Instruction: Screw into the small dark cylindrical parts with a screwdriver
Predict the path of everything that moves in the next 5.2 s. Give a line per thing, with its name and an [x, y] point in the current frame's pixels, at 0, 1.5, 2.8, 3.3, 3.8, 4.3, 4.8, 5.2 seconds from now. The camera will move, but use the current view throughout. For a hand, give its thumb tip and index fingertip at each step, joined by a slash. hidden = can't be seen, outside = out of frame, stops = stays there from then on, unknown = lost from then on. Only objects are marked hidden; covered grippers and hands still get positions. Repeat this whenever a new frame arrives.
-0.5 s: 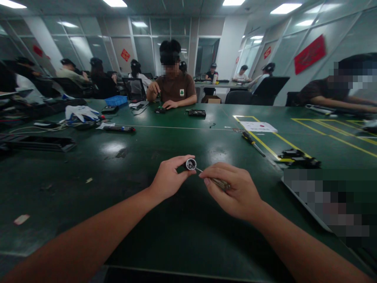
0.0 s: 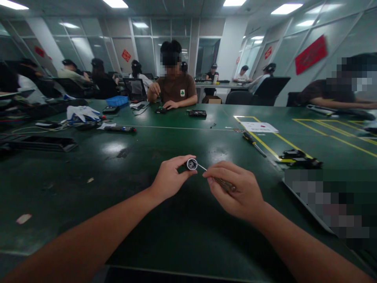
right hand: [212, 179]/[203, 179] [205, 181]/[200, 180] [209, 177]/[204, 177] stops

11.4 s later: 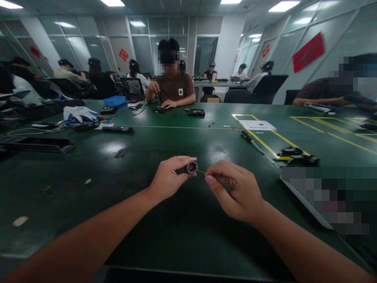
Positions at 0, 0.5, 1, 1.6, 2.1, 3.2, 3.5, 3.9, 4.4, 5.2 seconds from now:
right hand: [211, 177]/[208, 180] [210, 178]/[208, 181] [209, 178]/[207, 180] [209, 177]/[206, 179] [208, 178]/[205, 179] [204, 182]/[200, 182] [204, 180]/[200, 180] [208, 175]/[205, 176] [204, 175]/[201, 174] [205, 176]/[201, 176]

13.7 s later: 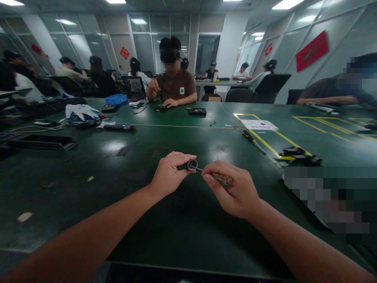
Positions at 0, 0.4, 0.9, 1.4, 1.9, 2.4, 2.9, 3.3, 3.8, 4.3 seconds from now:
small screwdriver with amber handle: [214, 175] [215, 173] [216, 173] [217, 172] [214, 174] [221, 168] [214, 174] [216, 172] [221, 172] [216, 172]
right hand: [208, 177]/[203, 178] [208, 174]/[204, 175] [208, 173]/[205, 175] [211, 172]/[208, 174] [207, 173]/[204, 175] [213, 168]/[211, 171] [206, 174]/[204, 176] [208, 172]/[205, 174] [211, 171]/[209, 173] [208, 171]/[205, 171]

